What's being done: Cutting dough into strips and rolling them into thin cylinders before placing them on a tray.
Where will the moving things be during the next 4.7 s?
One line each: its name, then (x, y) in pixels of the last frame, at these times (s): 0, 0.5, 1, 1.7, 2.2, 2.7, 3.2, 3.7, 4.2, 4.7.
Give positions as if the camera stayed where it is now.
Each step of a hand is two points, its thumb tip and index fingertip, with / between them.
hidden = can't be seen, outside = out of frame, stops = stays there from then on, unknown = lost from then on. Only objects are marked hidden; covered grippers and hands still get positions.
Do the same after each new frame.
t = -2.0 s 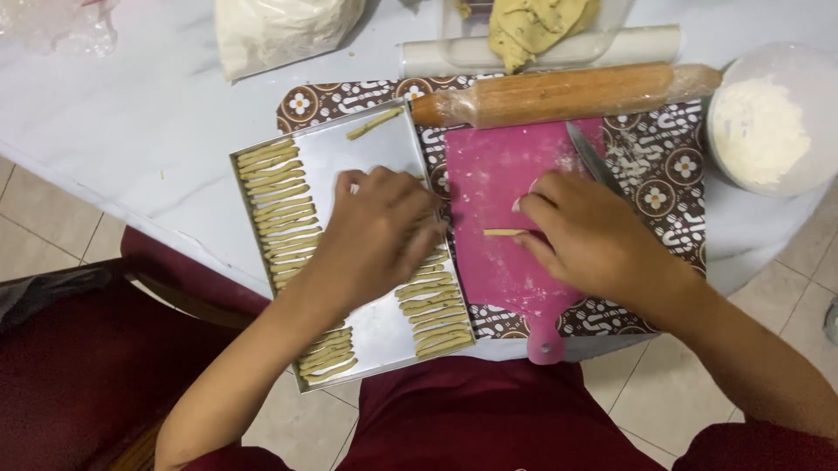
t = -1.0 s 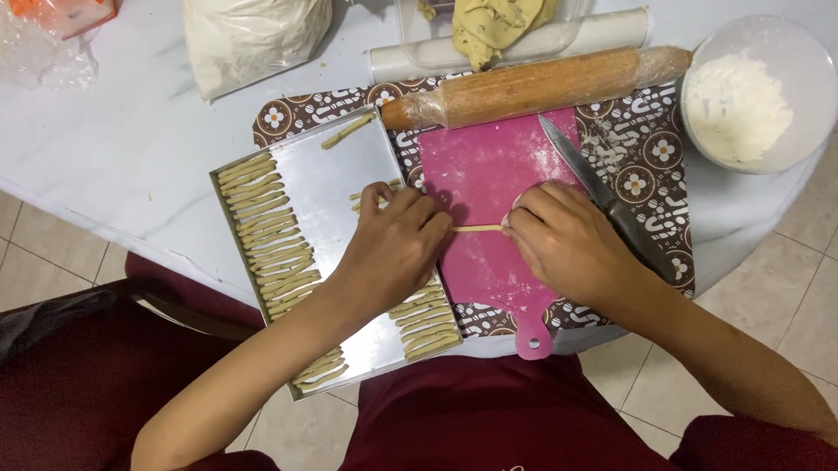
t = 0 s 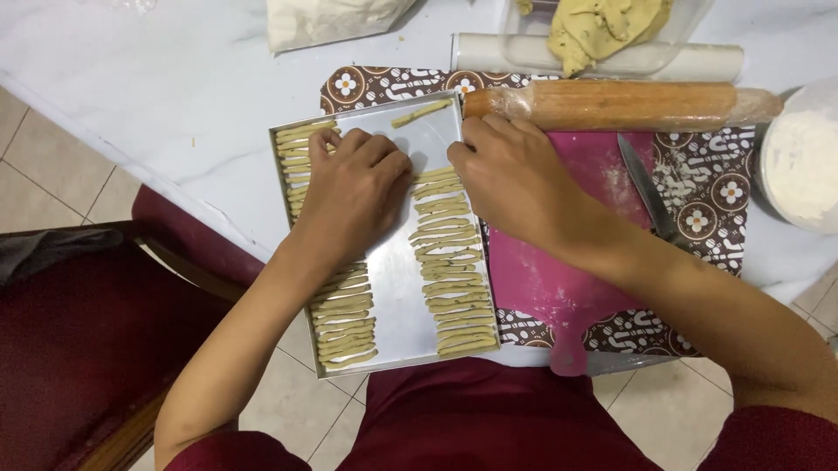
thin dough strip: (432, 173) (434, 170) (439, 170) (447, 149) stops
metal tray with dough strips: (385, 235) (385, 235) (385, 235) (383, 228) (369, 204) stops
large yellow dough lump: (605, 24) (605, 24) (605, 24) (605, 24) (605, 24) (605, 24) (605, 24) (605, 24) outside outside
left hand: (403, 174)/(405, 174) (406, 172)/(408, 173) (363, 170)/(361, 160) (262, 138)/(251, 105) (267, 90)/(262, 67) (352, 126)/(349, 101) (416, 138)/(430, 90) (554, 134)/(549, 80) (545, 127)/(549, 89) (546, 128)/(548, 90)
right hand: (471, 163)/(475, 171) (468, 168)/(475, 176) (466, 161)/(469, 161) (479, 239)/(474, 225) (467, 235)/(466, 227) (579, 226)/(577, 205) (645, 217)/(650, 207) (607, 78)/(622, 10) (591, 56)/(613, 12) (620, 57)/(601, 1)

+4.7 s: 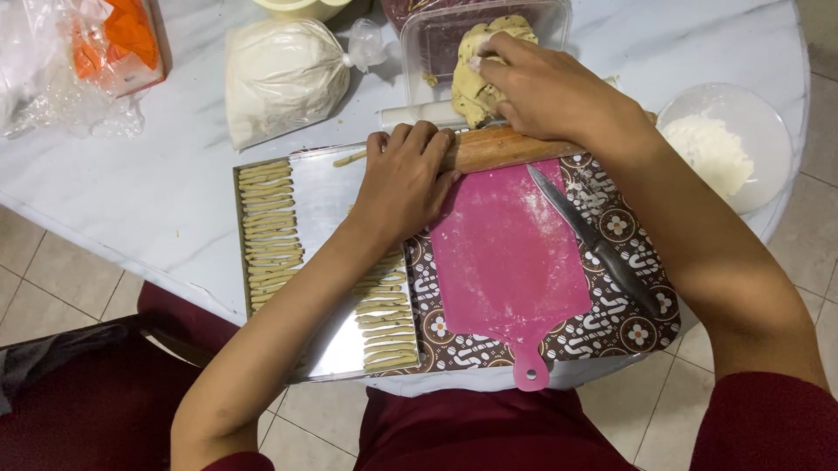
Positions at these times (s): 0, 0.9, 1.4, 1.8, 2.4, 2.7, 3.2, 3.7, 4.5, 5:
small yellow dough ball: hidden (469, 175) (425, 172) (406, 129) (436, 121) hidden hidden hidden (410, 125) (462, 247)
clear plastic container: (483, 60) (483, 60) (483, 60) (483, 60) (490, 59) (479, 57) (474, 61) (474, 62) (457, 63) (458, 67)
left hand: (454, 171)/(447, 142) (408, 123)/(492, 142) (431, 140)/(433, 205) (428, 98)/(439, 94) (459, 110)/(455, 79) (473, 107)/(456, 98) (467, 99)/(458, 89) (481, 105)/(482, 90) (426, 113)/(454, 86) (461, 179)/(495, 205)
right hand: (504, 106)/(479, 69) (472, 185)/(476, 165) (478, 171)/(491, 122) (487, 119)/(451, 112) (471, 75)/(453, 54) (473, 71)/(462, 68) (471, 82)/(479, 74) (477, 81)/(484, 60) (560, 139)/(529, 124) (466, 246)/(486, 229)

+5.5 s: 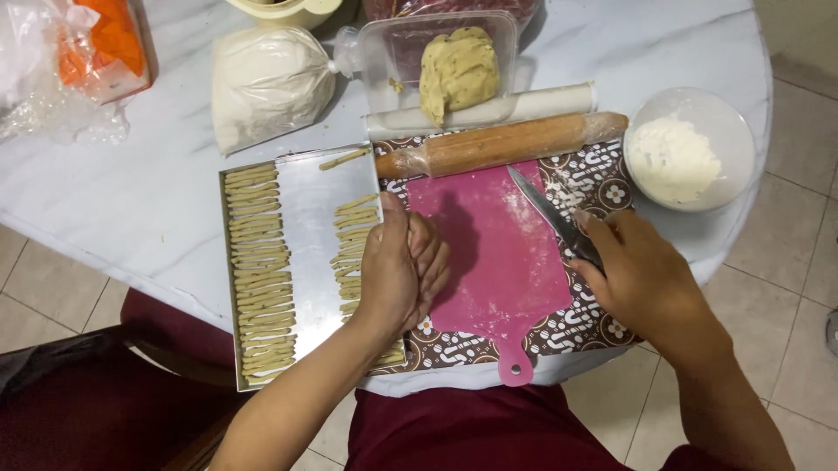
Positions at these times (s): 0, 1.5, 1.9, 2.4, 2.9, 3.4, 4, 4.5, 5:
metal tray with dough strips: (310, 266) (310, 266) (319, 265) (268, 200) (289, 144) stops
dark-handled knife: (572, 235) (609, 220) stops
small yellow dough ball: hidden (536, 217) (522, 229) (520, 226) (517, 225) (484, 207) (447, 225) (459, 216) (477, 235)
left hand: (389, 193)/(413, 258) (362, 241)/(342, 188) (232, 190)/(242, 214) (148, 151)/(169, 167) (168, 71)/(184, 110) (407, 134)/(490, 144) (410, 162)/(479, 131) (464, 186)/(472, 137) (451, 267)/(484, 182)
right hand: (577, 270)/(580, 217) (512, 210)/(504, 206) (487, 217)/(489, 219) (489, 216)/(495, 219) (489, 222)/(487, 215) (473, 228)/(496, 179) (412, 317)/(396, 193) (450, 222)/(436, 131) (467, 294)/(428, 183)

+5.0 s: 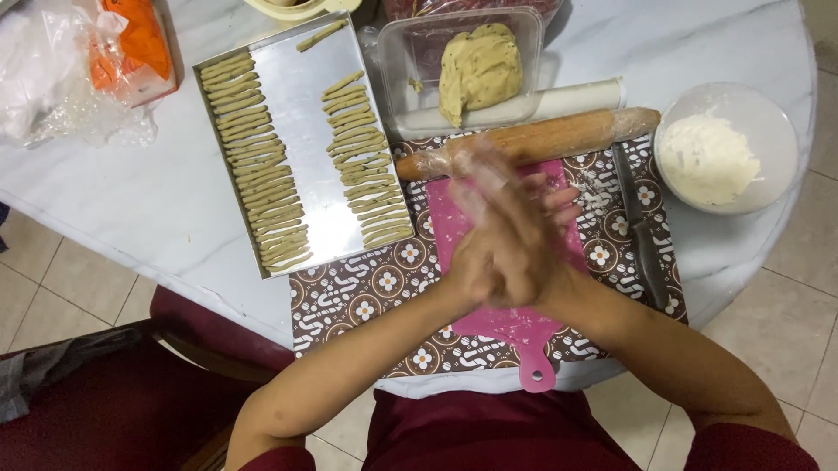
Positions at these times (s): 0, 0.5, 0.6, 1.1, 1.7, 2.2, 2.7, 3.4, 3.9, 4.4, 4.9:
small yellow dough ball: (498, 242) (468, 240) (473, 253) (496, 235) (482, 253) (473, 231) (492, 249) (467, 266) (492, 228) (478, 254) (481, 243)
left hand: (471, 274)/(505, 187) (427, 180)/(489, 131) (452, 201)/(511, 155) (496, 200)/(498, 145) (484, 233)/(526, 171) (447, 193)/(478, 139) (486, 207)/(510, 159) (428, 186)/(489, 150) (489, 208)/(503, 158) (466, 212)/(487, 158) (475, 200)/(488, 138)
right hand: (488, 304)/(448, 189) (462, 325)/(430, 207) (469, 353)/(429, 234) (503, 174)/(504, 111) (460, 323)/(434, 223) (467, 236)/(456, 155) (543, 228)/(557, 212) (476, 345)/(443, 227) (479, 226)/(484, 134) (439, 325)/(438, 221) (487, 222)/(484, 129)

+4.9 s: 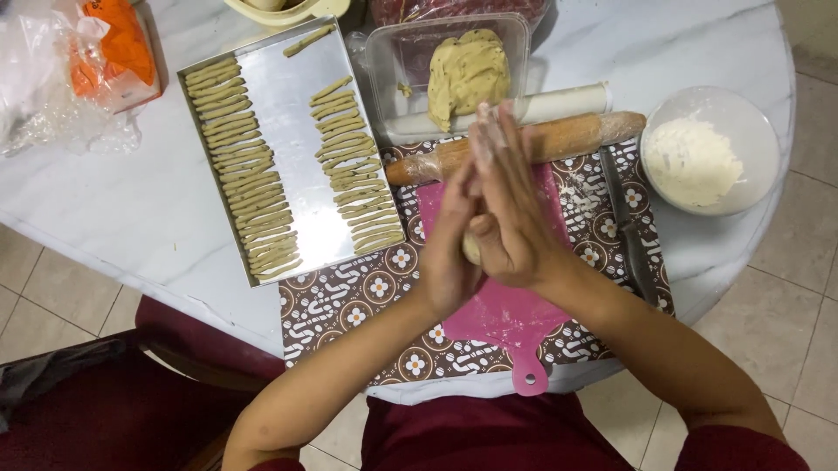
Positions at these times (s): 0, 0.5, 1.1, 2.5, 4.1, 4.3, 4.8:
small yellow dough ball: (473, 246) (480, 270) (459, 248) (498, 236) (473, 264) (492, 259) (452, 250)
left hand: (466, 203)/(478, 140) (464, 254)/(490, 215) (414, 187)/(460, 126) (484, 230)/(500, 186) (451, 186)/(513, 159) (496, 253)/(501, 219) (392, 176)/(460, 122)
right hand: (478, 225)/(473, 131) (493, 342)/(463, 214) (450, 303)/(421, 201) (486, 266)/(478, 158) (444, 388)/(401, 276) (480, 295)/(456, 196) (443, 331)/(412, 225)

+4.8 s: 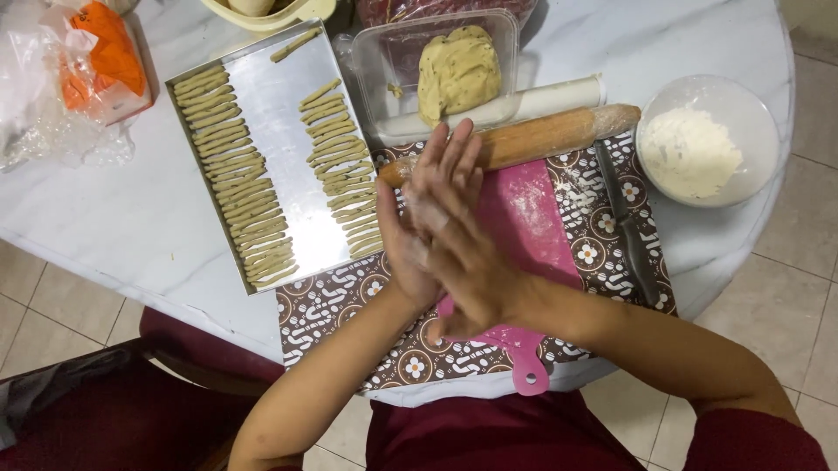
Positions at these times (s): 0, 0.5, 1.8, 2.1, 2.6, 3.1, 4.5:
small yellow dough ball: (445, 255) (491, 243) (445, 258) (460, 269) (465, 250) (475, 260) (440, 259)
left hand: (383, 182)/(450, 125) (493, 208)/(506, 172) (381, 187)/(440, 123) (442, 198)/(483, 177) (434, 220)/(461, 195) (422, 177)/(478, 137) (371, 174)/(432, 119)
right hand: (439, 337)/(403, 231) (510, 239)/(475, 134) (452, 319)/(410, 198) (466, 386)/(437, 249) (453, 302)/(427, 172) (445, 345)/(423, 236) (414, 327)/(394, 228)

